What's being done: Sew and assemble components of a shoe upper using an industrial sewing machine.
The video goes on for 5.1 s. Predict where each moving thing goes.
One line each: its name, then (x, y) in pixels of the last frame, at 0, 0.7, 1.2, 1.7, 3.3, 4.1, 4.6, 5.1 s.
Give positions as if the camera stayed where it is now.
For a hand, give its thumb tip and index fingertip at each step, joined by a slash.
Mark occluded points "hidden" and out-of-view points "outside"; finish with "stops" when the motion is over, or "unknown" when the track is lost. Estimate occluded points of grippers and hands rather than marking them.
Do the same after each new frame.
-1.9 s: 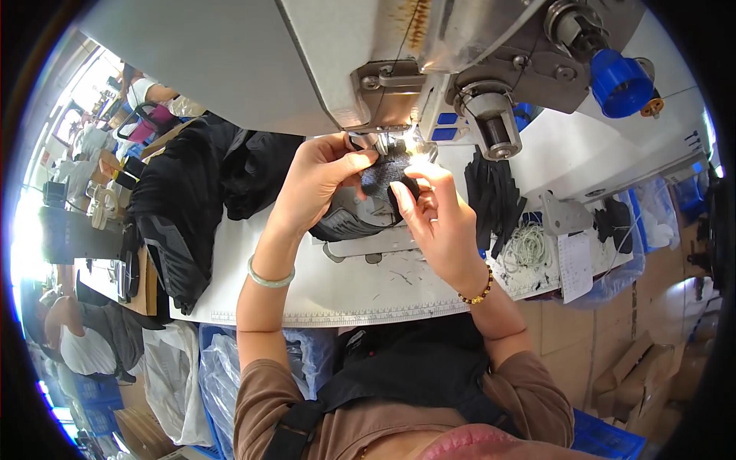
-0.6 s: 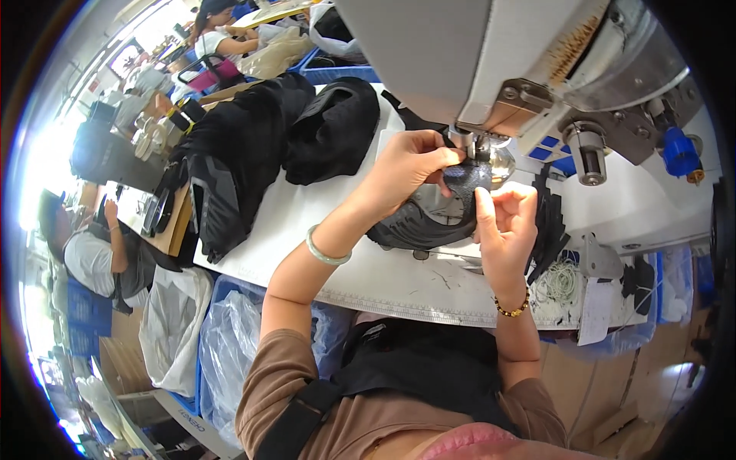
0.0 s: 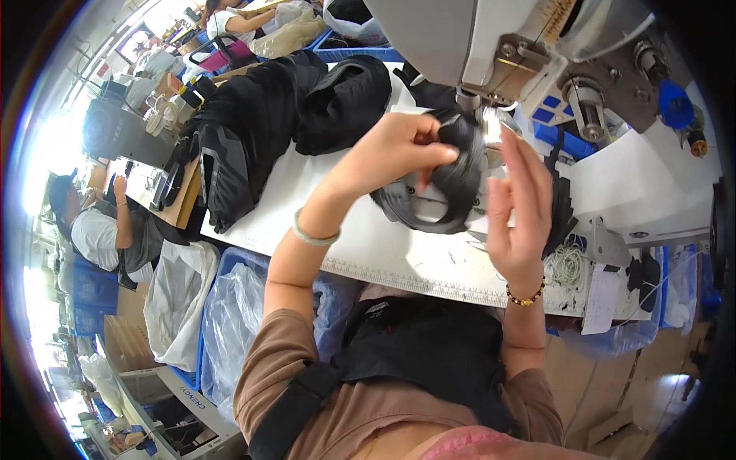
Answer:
black shoe upper: (435, 178) (371, 249) (334, 240) (305, 198) (229, 173) stops
black shoe upper: (342, 103) (342, 103) (342, 103) (342, 103) (342, 103) (349, 91) (331, 176) (427, 140)
left hand: (452, 157)/(441, 161) (381, 264)/(406, 266) (361, 240)/(370, 239) (331, 218)/(338, 214) (190, 175)/(188, 174) (347, 89)/(338, 81) (301, 180)/(324, 170) (438, 99)/(435, 117)
right hand: (488, 183)/(492, 145) (408, 235)/(406, 225) (391, 264)/(371, 262) (357, 244)/(331, 234) (283, 240)/(275, 233) (378, 220)/(370, 218) (370, 221)/(367, 219) (460, 163)/(453, 171)

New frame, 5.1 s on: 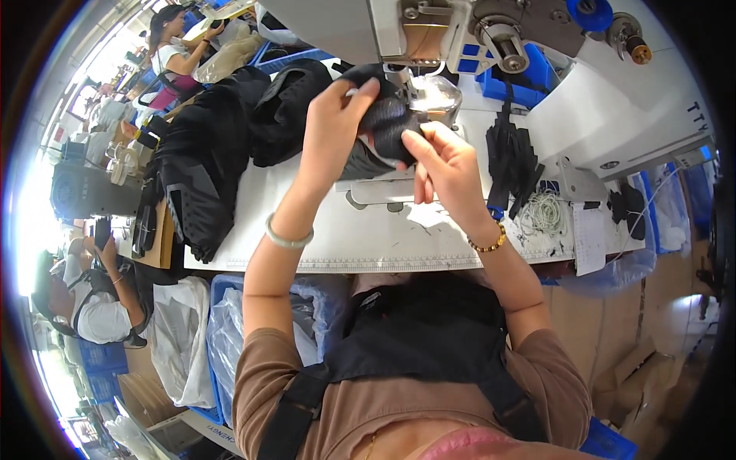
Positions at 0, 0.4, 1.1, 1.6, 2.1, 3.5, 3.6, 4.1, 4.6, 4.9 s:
black shoe upper: (374, 127) (400, 127) (380, 124) stops
black webbing strip: hidden hidden (494, 198) (477, 177) (460, 177) (461, 193) (456, 189) (447, 183) (444, 173) (444, 195)
left hand: (375, 84)/(376, 102) (402, 84)/(406, 76) (382, 152)/(376, 140) (439, 198)/(443, 185) (452, 191)/(456, 194) (444, 184)/(457, 168) (445, 188)/(454, 172) (440, 182)/(441, 175) (437, 178)/(435, 179) (436, 198)/(434, 200)
right hand: (409, 140)/(405, 149) (422, 129)/(417, 133) (501, 186)/(510, 185) (481, 166)/(488, 171) (487, 149)/(468, 154) (470, 190)/(466, 183) (465, 190)/(463, 181) (455, 181)/(453, 171) (447, 180)/(449, 160) (449, 192)/(445, 160)

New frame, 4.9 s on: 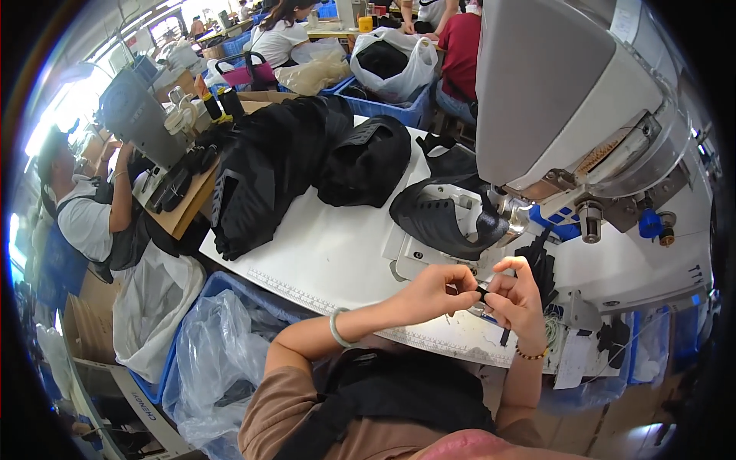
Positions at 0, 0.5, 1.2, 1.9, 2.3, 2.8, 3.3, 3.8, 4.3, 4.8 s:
black shoe upper: (449, 215) (449, 215) (445, 230) (457, 231) (460, 232) (458, 234) (450, 238) (442, 237) (444, 241) (447, 246)
black webbing strip: (482, 294) (481, 276) (459, 202) (478, 221) (484, 221) (483, 223) (484, 221) (488, 215) (485, 210) (488, 206)
left hand: (476, 295)/(471, 296) (467, 273)/(462, 280) (442, 205)/(445, 207) (471, 219)/(459, 221) (478, 217)/(464, 222) (479, 217)/(464, 226) (480, 214)/(468, 223) (483, 208)/(481, 214) (483, 203)/(480, 211) (482, 199)/(475, 211)
right hand: (488, 294)/(493, 267) (479, 291)/(485, 270) (489, 242)/(496, 244) (480, 251)/(489, 229) (482, 251)/(490, 228) (482, 251)/(490, 228) (483, 252)/(493, 230) (484, 247)/(496, 225) (492, 243)/(506, 238) (497, 243)/(513, 249)

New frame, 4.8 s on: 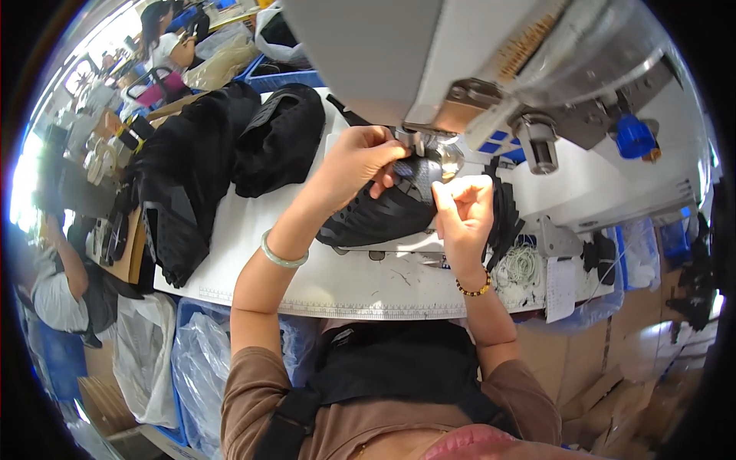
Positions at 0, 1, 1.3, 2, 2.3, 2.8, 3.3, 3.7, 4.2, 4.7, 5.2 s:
black shoe upper: (385, 205) (329, 241) (298, 222) (297, 225) (299, 222) (299, 225) (295, 227) (295, 218) stops
black webbing strip: (414, 151) (327, 196) (302, 211) (315, 254) (320, 255) (322, 263) (335, 253) (323, 231) (325, 211) (327, 220) (322, 249)
left hand: (404, 145)/(400, 160) (332, 241)/(326, 232) (248, 283)/(263, 288) (299, 244)/(306, 241) (304, 247)/(308, 243) (301, 256)/(306, 253) (311, 252)/(318, 248) (297, 235)/(315, 239) (305, 236)/(319, 240) (308, 233)/(322, 234) (293, 240)/(306, 238)
right hand: (435, 191)/(457, 193) (360, 235)/(353, 211) (324, 217)/(332, 215) (337, 259)/(319, 262) (344, 261)/(326, 262) (345, 265)/(328, 271) (343, 257)/(333, 243) (342, 243)/(346, 227) (342, 244)/(327, 231) (337, 229)/(335, 199) (342, 258)/(330, 251)

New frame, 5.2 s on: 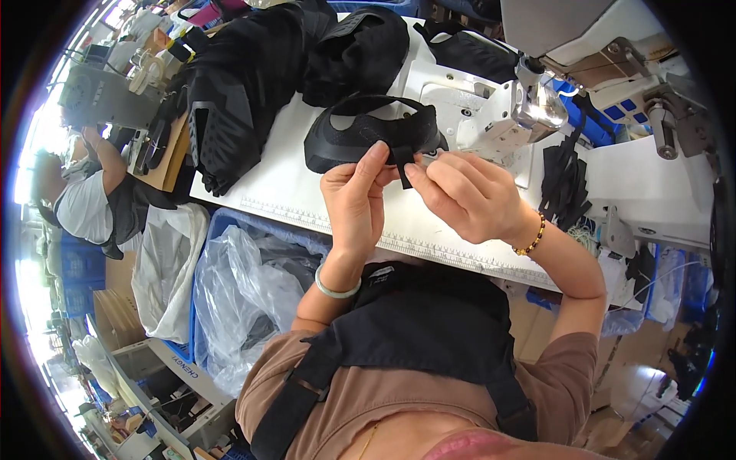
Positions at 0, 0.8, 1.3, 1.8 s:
black shoe upper: (371, 135) (316, 133) (222, 141) (222, 127)
left hand: (372, 152)/(387, 153) (272, 151)/(272, 135) (182, 166)/(191, 159) (188, 100)/(186, 98)
right hand: (423, 183)/(415, 171) (352, 242)/(329, 226) (247, 220)/(238, 207) (285, 204)/(266, 193)

